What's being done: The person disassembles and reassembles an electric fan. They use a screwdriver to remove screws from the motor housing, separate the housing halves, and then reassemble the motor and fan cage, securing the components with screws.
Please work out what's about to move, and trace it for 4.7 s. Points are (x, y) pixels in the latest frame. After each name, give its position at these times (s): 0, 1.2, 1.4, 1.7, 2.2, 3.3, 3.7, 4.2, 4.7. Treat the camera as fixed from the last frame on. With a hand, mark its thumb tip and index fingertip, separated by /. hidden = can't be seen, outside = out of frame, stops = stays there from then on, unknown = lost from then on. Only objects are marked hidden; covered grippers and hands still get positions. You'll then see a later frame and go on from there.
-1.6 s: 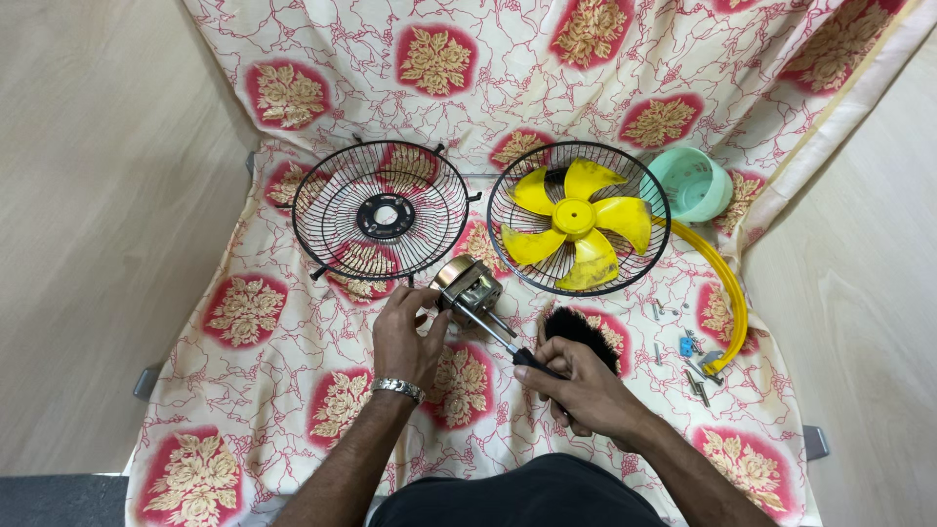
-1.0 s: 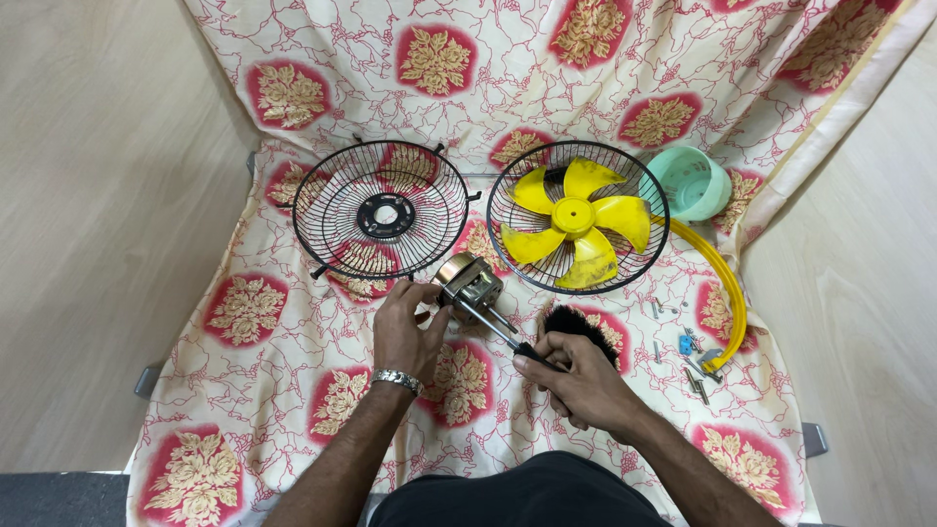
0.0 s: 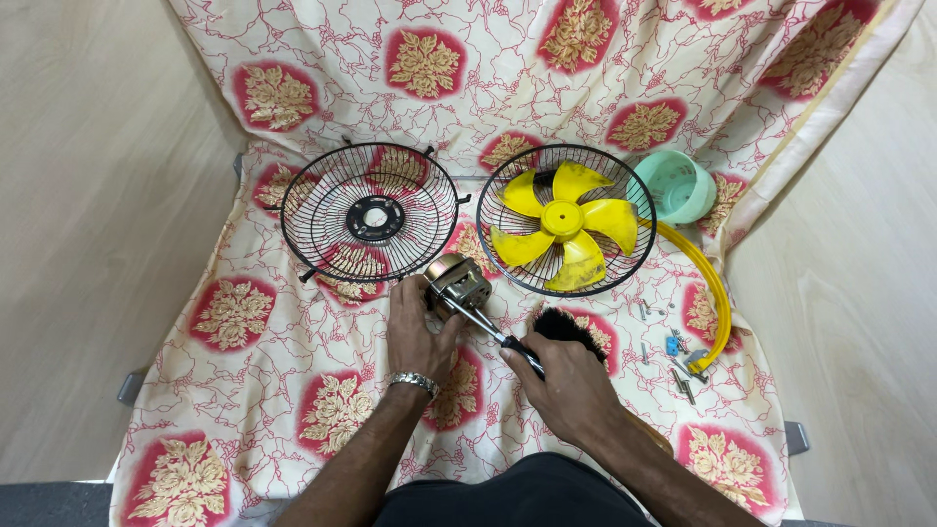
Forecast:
black-handled screwdriver: (507, 341) (493, 355) (497, 352) (511, 326) (505, 320) (495, 330) (492, 320) stops
right hand: (504, 354)/(522, 353) (504, 345)/(489, 370) (489, 364)/(495, 377) (516, 340)/(530, 347) (510, 340)/(525, 324) (497, 347)/(506, 350) (492, 335)/(504, 345) (487, 333)/(487, 355) (497, 319)/(485, 340)

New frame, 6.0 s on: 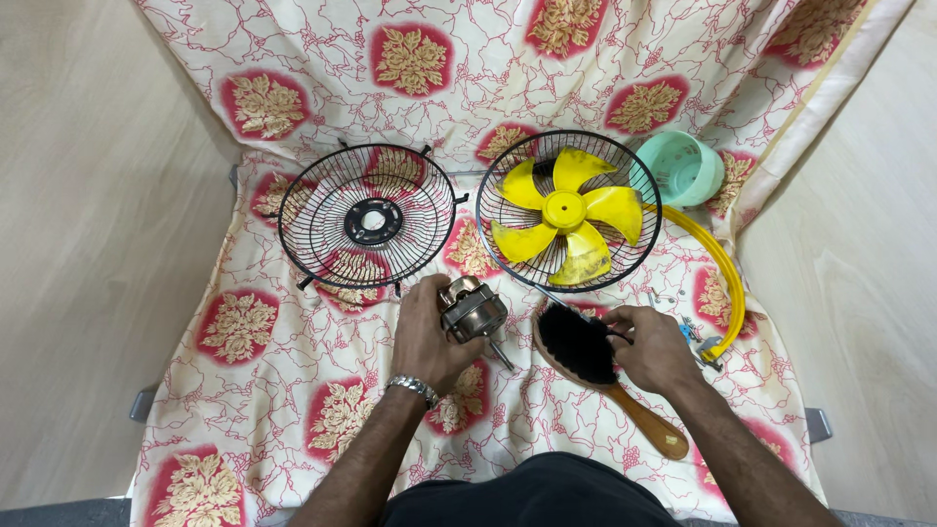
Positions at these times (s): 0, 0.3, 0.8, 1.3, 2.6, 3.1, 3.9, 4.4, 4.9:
metal fan motor: (471, 310) (470, 309) (474, 309) (472, 310) (472, 309) (467, 313) (481, 329) (480, 331) (482, 321)
black-handled screwdriver: (589, 318) (597, 320) (613, 344) stops
long silver screw: hidden hidden hidden (690, 348) (673, 297) (587, 284) (512, 297) (490, 305) hidden
left hand: (477, 342)/(445, 284) (473, 343)/(438, 296) (457, 326)/(440, 306) (455, 328)/(435, 306) (465, 350)/(442, 280) (481, 331)/(425, 306) (475, 356)/(456, 307) (458, 347)/(464, 300) (479, 333)/(470, 288)
right hand: (614, 342)/(610, 321) (619, 346)/(617, 325) (694, 361)/(698, 344) (697, 356)/(698, 342) (678, 303)/(681, 302) (599, 298)/(596, 286) (512, 304)/(509, 296) (496, 311)/(498, 306) (505, 299)/(503, 301)

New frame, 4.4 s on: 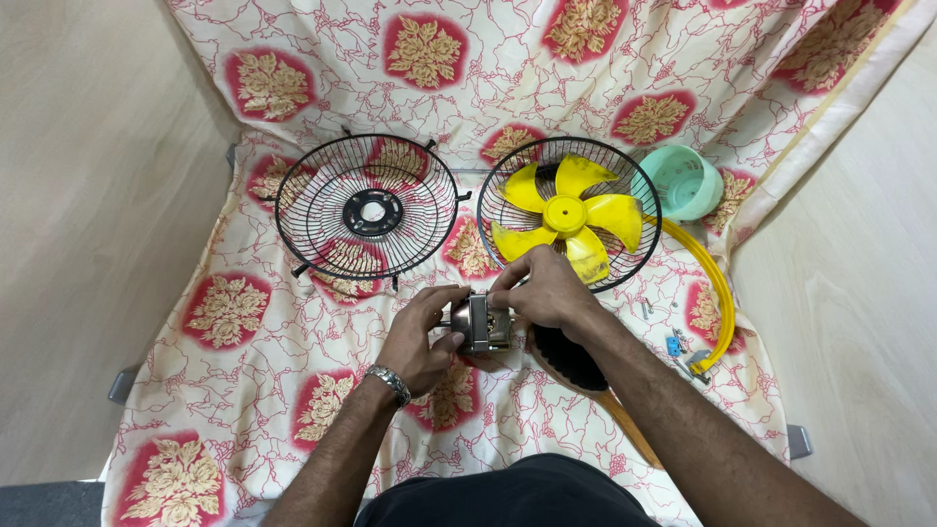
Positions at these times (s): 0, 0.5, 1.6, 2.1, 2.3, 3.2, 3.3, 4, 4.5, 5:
long silver screw: (492, 297) hidden hidden hidden hidden (526, 272) (525, 274) hidden hidden (526, 278)
left hand: (458, 337)/(466, 291) (479, 324)/(472, 279) (481, 301)/(471, 280) stops
right hand: (497, 303)/(499, 298) (507, 292)/(504, 294) (508, 283)/(502, 281) (507, 283)/(501, 284) (508, 281)/(507, 284) (506, 282)/(505, 283) (503, 279)/(507, 283) stops

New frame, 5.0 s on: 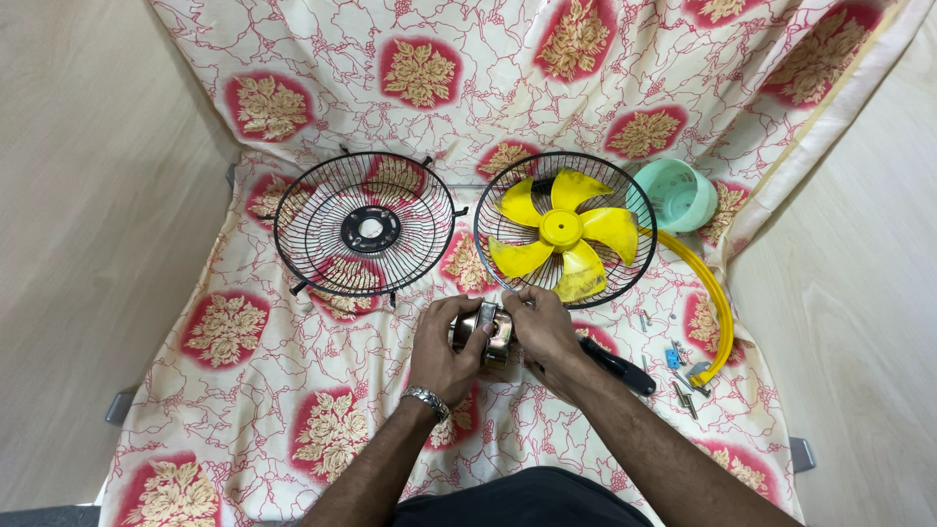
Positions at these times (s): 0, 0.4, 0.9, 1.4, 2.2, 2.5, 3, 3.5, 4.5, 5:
metal fan motor: (483, 331) (484, 330) (486, 331) (485, 331) (484, 331) (483, 331) (485, 316) (474, 325) (465, 319) (465, 315)
black-handled screwdriver: (597, 353) (597, 353) (597, 353) (597, 353) (597, 353) (597, 353) (597, 353) (597, 353) (597, 353) (584, 332)
long silver screw: (527, 302) (528, 301) (528, 302) (527, 302) (526, 303) (525, 306) (540, 309) (557, 312) (667, 331) hidden
left hand: (486, 328)/(475, 306) (487, 328)/(475, 306) (487, 329)/(476, 306) (488, 328)/(477, 307) (486, 329)/(475, 307) (487, 328)/(473, 302) (470, 327)/(447, 315) (477, 340)/(441, 305) (473, 332)/(430, 324) (464, 351)/(445, 350)
right hand: (507, 296)/(506, 308) (510, 295)/(504, 306) (506, 302)/(502, 306) (512, 297)/(500, 306) (505, 303)/(503, 310) (499, 299)/(507, 306) (491, 345)/(521, 292) (538, 326)/(554, 311) (649, 344)/(653, 334) (607, 359)/(609, 338)

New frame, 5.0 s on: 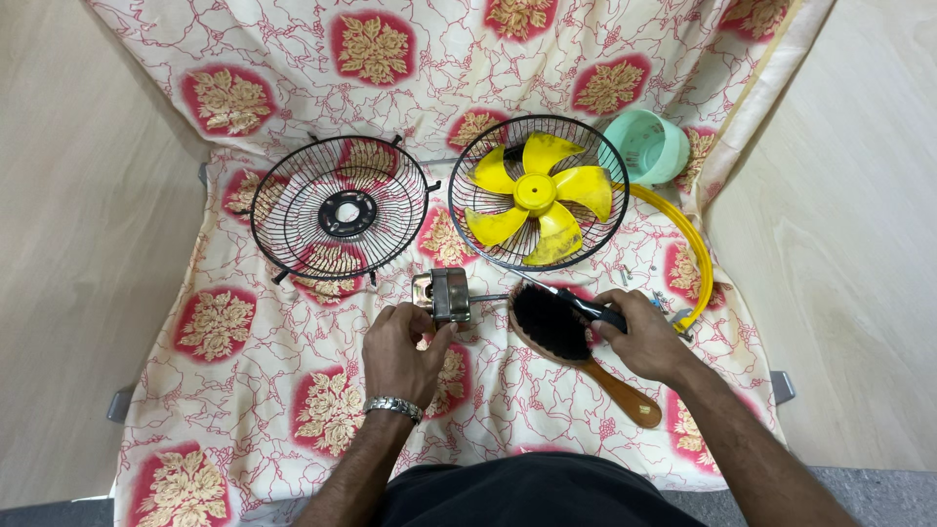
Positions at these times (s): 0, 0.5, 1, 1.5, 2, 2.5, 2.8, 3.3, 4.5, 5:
black-handled screwdriver: (568, 299) (566, 321) (526, 339) (525, 341) (525, 347) (523, 355) (522, 358) (522, 343) (515, 348) (511, 356)
left hand: (446, 330)/(427, 331) (435, 324)/(419, 310) (432, 323)/(417, 311) (433, 323)/(419, 312) (434, 323)/(423, 311) (436, 324)/(423, 310) (437, 328)/(423, 315) (432, 324)/(423, 312) (429, 324)/(417, 309) (449, 338)/(410, 310)
right hand: (592, 324)/(593, 302) (610, 344)/(593, 323) (568, 360)/(553, 337) (566, 367)/(550, 343) (565, 368)/(550, 347) (562, 378)/(550, 358) (565, 381)/(550, 362) (565, 371)/(554, 343) (539, 372)/(544, 363) (538, 360)/(536, 378)

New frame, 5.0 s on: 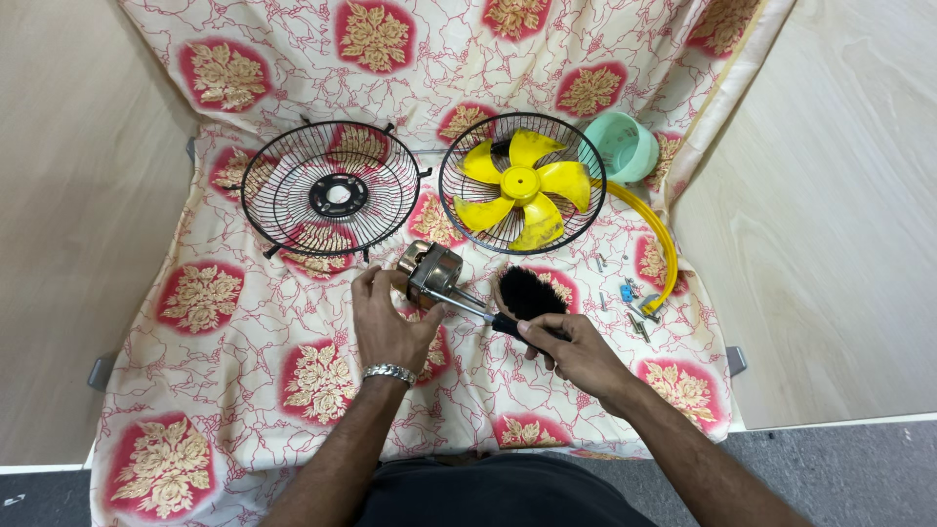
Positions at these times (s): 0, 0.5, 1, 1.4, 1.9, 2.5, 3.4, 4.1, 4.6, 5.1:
black-handled screwdriver: (498, 322) (491, 333) (495, 332) (496, 337) (496, 340) (493, 339) (491, 329) (488, 335) stops
right hand: (522, 329)/(519, 348) (502, 354)/(507, 351) (506, 352)/(511, 358) (503, 355)/(504, 357) (500, 358)/(504, 355) (498, 356)/(499, 360) (496, 329)/(500, 355) (483, 345)/(499, 352) (493, 328)/(491, 366) (488, 336)/(487, 371)

